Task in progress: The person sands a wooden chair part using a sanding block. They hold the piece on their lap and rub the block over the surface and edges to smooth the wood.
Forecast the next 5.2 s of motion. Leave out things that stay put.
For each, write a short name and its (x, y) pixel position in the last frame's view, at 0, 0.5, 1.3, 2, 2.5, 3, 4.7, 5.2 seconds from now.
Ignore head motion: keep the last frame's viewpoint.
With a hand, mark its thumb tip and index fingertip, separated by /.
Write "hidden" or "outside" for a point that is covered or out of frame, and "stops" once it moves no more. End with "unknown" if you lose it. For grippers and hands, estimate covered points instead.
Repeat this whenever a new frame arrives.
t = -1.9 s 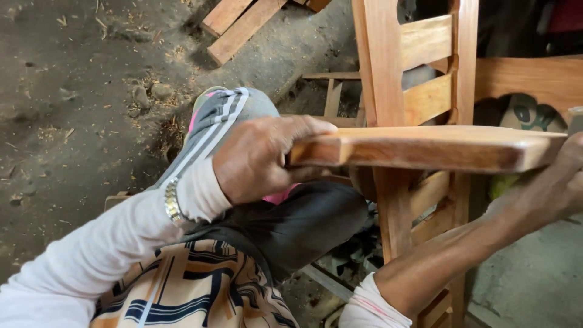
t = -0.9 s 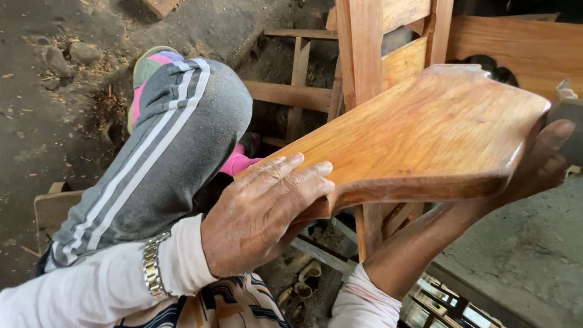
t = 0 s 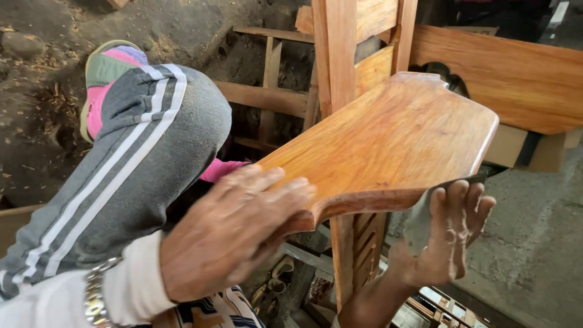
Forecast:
curved wooden chair part: (387, 146) (387, 150) (387, 155) (384, 154) (385, 155) (382, 154) (381, 154) (374, 152)
gray folded sandpaper block: (426, 214) (329, 222) (261, 266) (255, 268) (269, 273) (376, 269) (246, 263) (329, 235)
left hand: (284, 236)/(306, 193) (250, 222)/(274, 178) (245, 227)/(271, 181) (240, 221)/(271, 183) (244, 225)/(270, 183) (244, 218)/(269, 181) (242, 222)/(268, 185) (244, 213)/(270, 182)
right hand: (445, 241)/(450, 197) (317, 210)/(333, 198) (239, 261)/(247, 239) (244, 258)/(238, 241) (276, 266)/(257, 245) (330, 292)/(372, 231) (272, 274)/(272, 214) (360, 218)/(333, 198)

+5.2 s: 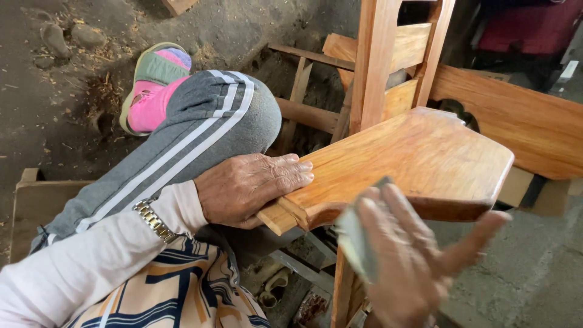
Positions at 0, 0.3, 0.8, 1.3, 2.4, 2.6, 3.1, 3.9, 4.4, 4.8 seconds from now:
curved wooden chair part: (405, 164) (404, 162) (399, 166) (405, 166) (408, 199) (408, 209) (396, 218) (376, 222) (371, 227) (369, 230)
gray folded sandpaper block: (358, 232) (328, 229) (391, 275) (446, 278) (422, 285) (404, 274) (410, 263) (370, 262) (392, 274) (380, 271)
left hand: (278, 205)/(306, 180) (276, 205)/(306, 179) (281, 220)/(308, 177) (332, 174)/(327, 179) (363, 208)/(345, 202) (361, 208)/(342, 205) (358, 208)/(342, 211) (346, 204)/(333, 213) (342, 205)/(331, 212) (343, 211)/(332, 215)
right hand: (388, 220)/(365, 200) (371, 209)/(339, 212) (392, 298)/(391, 262) (438, 279)/(448, 258) (415, 277)/(418, 270) (394, 269)/(399, 266) (389, 262)/(390, 257) (370, 271)/(375, 258) (385, 279)/(386, 264) (376, 296)/(373, 266)

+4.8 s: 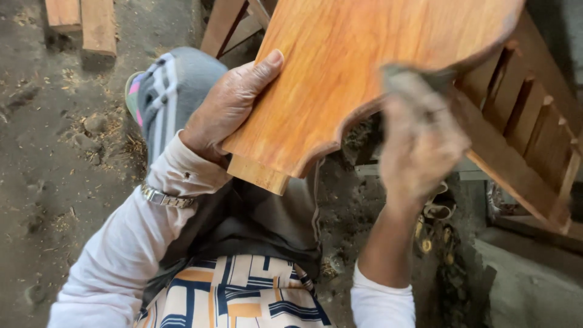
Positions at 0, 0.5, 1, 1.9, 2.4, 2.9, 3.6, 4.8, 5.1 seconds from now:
curved wooden chair part: (364, 46) (349, 79) (348, 88) (342, 92) (345, 92) (346, 96) stops
gray folded sandpaper block: (412, 87) (389, 133) (405, 127) (350, 142) (359, 167) (331, 199) (345, 187) (316, 213) (339, 185)
left hand: (279, 57)/(305, 78) (277, 78)/(274, 92) (290, 82)/(286, 89) (296, 84)/(295, 87) (300, 87)/(301, 88) (306, 88)/(304, 85) (306, 88)/(303, 86) (307, 90)/(304, 91) (307, 91)/(303, 92)
right hand: (428, 130)/(400, 89) (377, 141)/(372, 128) (382, 142)/(387, 141) (352, 160)/(373, 156) (351, 169)/(352, 161) (322, 198)/(321, 181) (339, 193)/(332, 176) (311, 217)/(307, 204) (334, 183)/(337, 173)

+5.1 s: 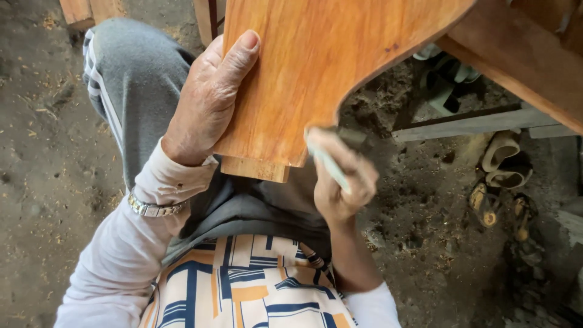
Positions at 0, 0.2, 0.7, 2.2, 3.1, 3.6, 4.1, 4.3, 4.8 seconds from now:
curved wooden chair part: (319, 38) (319, 37) (316, 34) outside outside outside outside outside outside
gray folded sandpaper block: (330, 157) (333, 130) (329, 157) (265, 169) hidden outside outside outside outside
left hand: (251, 38)/(266, 42) (253, 38)/(268, 43) (244, 36)/(263, 38) (195, 23)/(242, 52) (166, 20)/(245, 32) (172, 25)/(247, 33) (162, 19)/(242, 31) (158, 24)/(236, 33) (167, 25)/(239, 37)
right hand: (323, 155)/(326, 142) (334, 138)/(333, 119) (320, 144)/(321, 133) (242, 165)/(242, 145) unknown

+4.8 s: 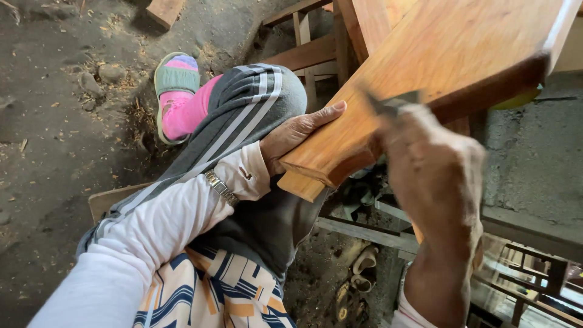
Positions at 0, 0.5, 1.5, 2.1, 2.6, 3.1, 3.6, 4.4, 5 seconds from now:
curved wooden chair part: (446, 59) (450, 56) (441, 51) (433, 54) stops
gray folded sandpaper block: (390, 103) (351, 132) (357, 131) (320, 150) (321, 153) (377, 149) (376, 150) (327, 163) (359, 146)
right hand: (405, 137)/(404, 123) (363, 141)/(366, 152) (342, 154)/(333, 133) (323, 164)/(330, 157) (321, 161)/(322, 147) (370, 165)/(379, 148) (347, 165)/(356, 159) (363, 196)/(342, 162) (387, 192)/(357, 198)

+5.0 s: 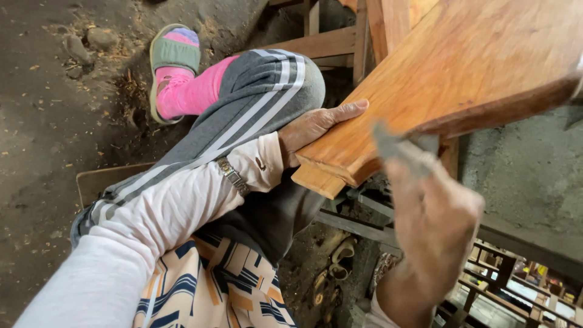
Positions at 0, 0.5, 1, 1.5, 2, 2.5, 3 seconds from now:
curved wooden chair part: (465, 66) (461, 64) (460, 66) (457, 68) (460, 71) (463, 73) (465, 78)
gray folded sandpaper block: (403, 150) (367, 139) (372, 152) (337, 157) (356, 142) (324, 191) (494, 122)
right hand: (432, 200)/(393, 200) (365, 155)/(379, 159) (366, 170)/(350, 156) (342, 174)/(351, 175) (358, 154)/(383, 173) (358, 189)/(353, 187) (469, 137)/(470, 124)

